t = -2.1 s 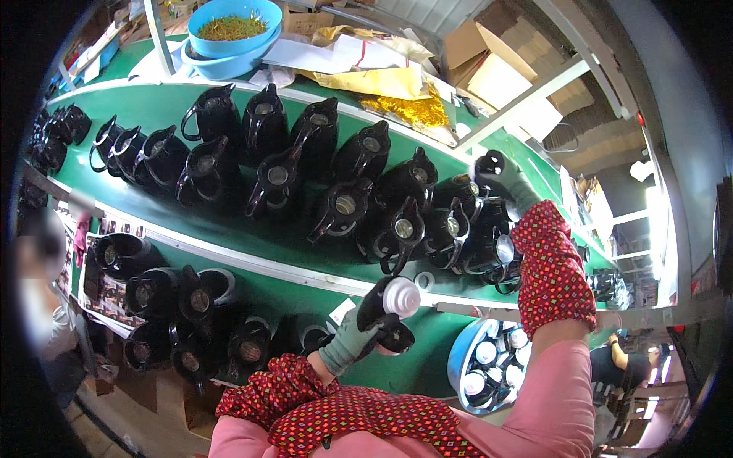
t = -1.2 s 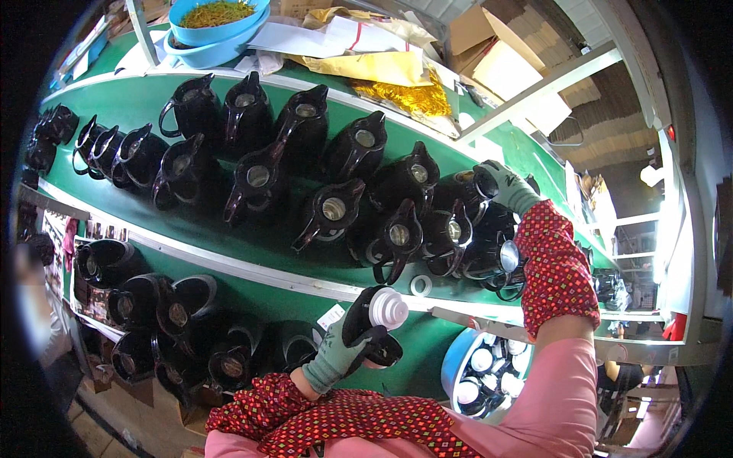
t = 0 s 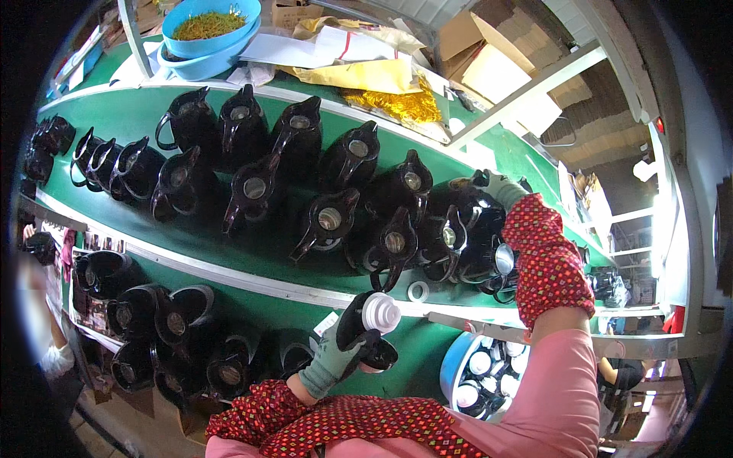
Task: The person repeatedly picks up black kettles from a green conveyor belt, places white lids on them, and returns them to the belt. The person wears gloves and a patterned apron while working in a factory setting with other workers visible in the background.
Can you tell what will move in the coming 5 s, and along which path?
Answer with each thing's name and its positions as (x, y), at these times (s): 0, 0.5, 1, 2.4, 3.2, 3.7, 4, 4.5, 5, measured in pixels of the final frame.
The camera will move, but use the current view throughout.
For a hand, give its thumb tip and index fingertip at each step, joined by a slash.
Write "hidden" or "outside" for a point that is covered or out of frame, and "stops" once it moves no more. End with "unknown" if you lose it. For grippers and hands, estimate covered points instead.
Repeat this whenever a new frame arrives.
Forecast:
black lid with white stopper: (481, 182) (474, 191) (478, 188) (496, 203) stops
black lid with white stopper: (379, 314) (378, 315) (379, 312) (407, 372) (457, 219) (463, 217) (460, 212) (462, 221) (464, 227)
black lid with white stopper: (378, 355) (376, 356) (375, 353) (371, 383) (347, 335) (350, 335) (347, 337) stops
left hand: (376, 336)/(368, 293) (375, 337)/(364, 296) (373, 334)/(364, 294) (369, 356)/(376, 321) (317, 326)/(349, 302) (326, 327)/(354, 305) (330, 332)/(352, 307) (326, 322)/(349, 303) (316, 327)/(346, 304)
right hand: (469, 192)/(481, 172) (468, 175)/(485, 185) (468, 197)/(481, 171) (398, 355)/(387, 338) (453, 238)/(450, 201) (452, 232)/(466, 196) (451, 227)/(464, 199) (452, 242)/(460, 197) (449, 220)/(467, 216)

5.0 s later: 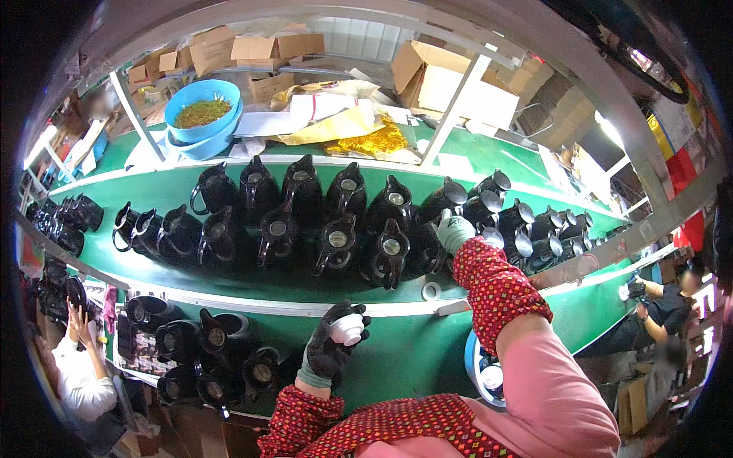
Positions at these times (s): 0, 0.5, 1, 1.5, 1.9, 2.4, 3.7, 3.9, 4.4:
black lid with white stopper: (347, 329) (353, 321) (378, 296) (401, 239) stops
left hand: (322, 320)/(346, 302) (362, 331)/(333, 288) (384, 345)/(336, 296) (360, 364)/(340, 334) (358, 363)/(340, 336) unknown
right hand: (430, 224)/(447, 217) (398, 231)/(412, 205) (378, 297)/(370, 262) (403, 251)/(389, 222) (413, 253)/(384, 234) (413, 254)/(390, 224) (408, 260)/(394, 222) (409, 257)/(391, 221) (400, 258)/(391, 225)

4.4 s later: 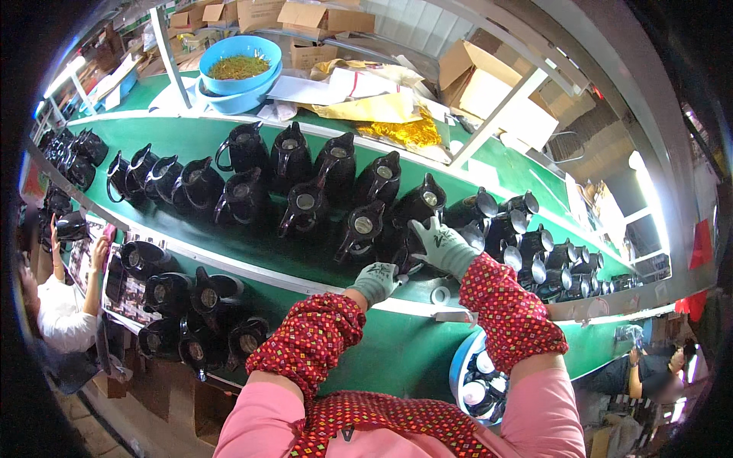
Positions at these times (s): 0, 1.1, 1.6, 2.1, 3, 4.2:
black lid with white stopper: (419, 237) hidden (396, 231) stops
black lid with white stopper: hidden hidden hidden hidden (518, 355) (495, 383)
left hand: (407, 280)/(393, 275) (393, 280)/(389, 275) (400, 287)/(387, 258) (482, 415)/(512, 381) (460, 398)/(466, 381) (441, 348)/(451, 317)
right hand: (413, 256)/(412, 222) (401, 228)/(429, 223) (439, 361)/(459, 334) (509, 389)/(532, 381) (516, 358)/(522, 349) (499, 398)/(502, 373)

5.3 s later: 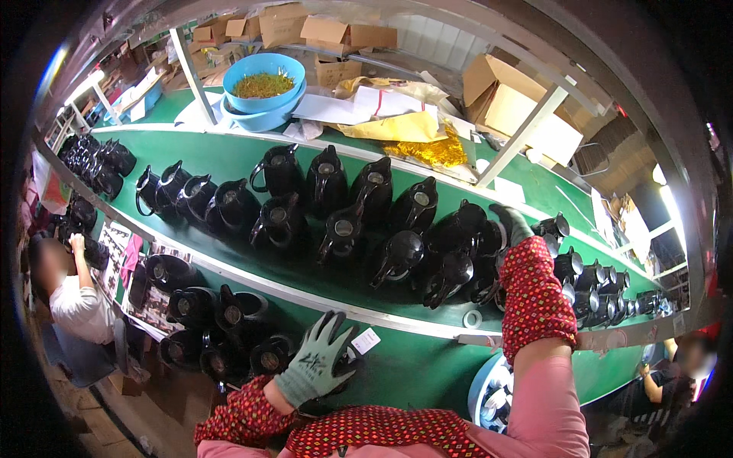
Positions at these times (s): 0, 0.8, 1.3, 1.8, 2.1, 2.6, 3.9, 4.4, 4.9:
black lid with white stopper: (495, 235) (435, 188) (428, 189) (431, 189) (432, 192) (429, 191) (437, 192) (441, 191) (446, 196)
left hand: (356, 367)/(355, 325) (357, 386)/(348, 355) stops
right hand: (491, 203)/(485, 209) (431, 164)/(440, 166) (438, 177)/(441, 180) (423, 200)/(428, 169) (432, 209)/(420, 177) (418, 194)/(434, 168) (433, 205)/(425, 176) (442, 206)/(430, 175) (432, 194)/(447, 179)

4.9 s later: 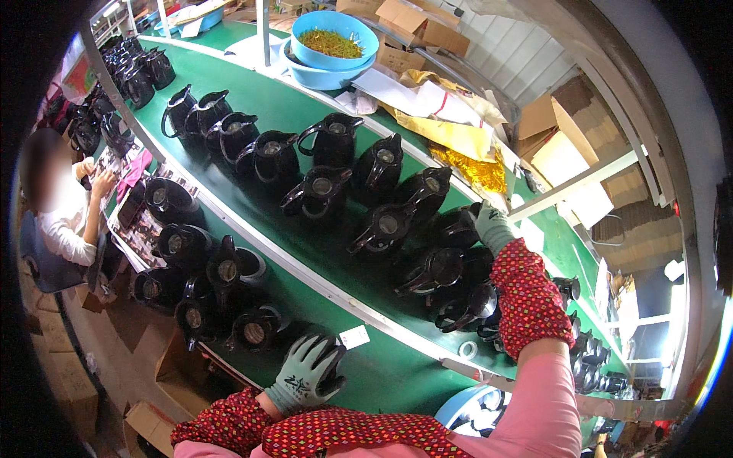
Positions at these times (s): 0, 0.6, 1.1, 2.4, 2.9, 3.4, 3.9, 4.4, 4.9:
black lid with white stopper: hidden hidden hidden (507, 249) (512, 252) (512, 253) (510, 253) (521, 257) (518, 257)
left hand: (339, 384)/(340, 350) (447, 307)/(446, 250) (471, 261)/(452, 220) (288, 337)/(275, 291) (293, 342)/(277, 298) (292, 332)/(279, 303) stops
right hand: (464, 213)/(482, 203) (467, 227)/(470, 196) (466, 222)/(476, 201) (492, 259)/(511, 235) (506, 266)/(508, 238) (512, 255)/(524, 239) (504, 268)/(505, 238) (505, 255)/(521, 235) (506, 269)/(514, 240)

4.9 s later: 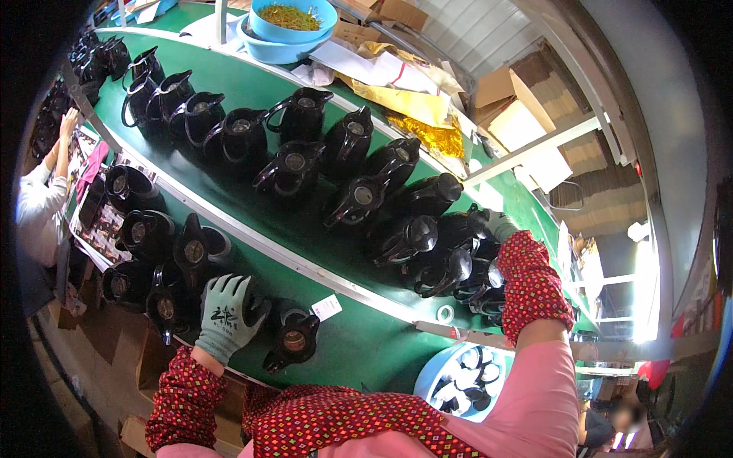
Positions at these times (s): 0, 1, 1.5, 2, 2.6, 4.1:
right hand: (471, 232)/(477, 204) (466, 228)/(476, 212) (468, 215)/(480, 221) (469, 228)/(483, 211) (469, 212)/(491, 215) (425, 238)/(442, 204)

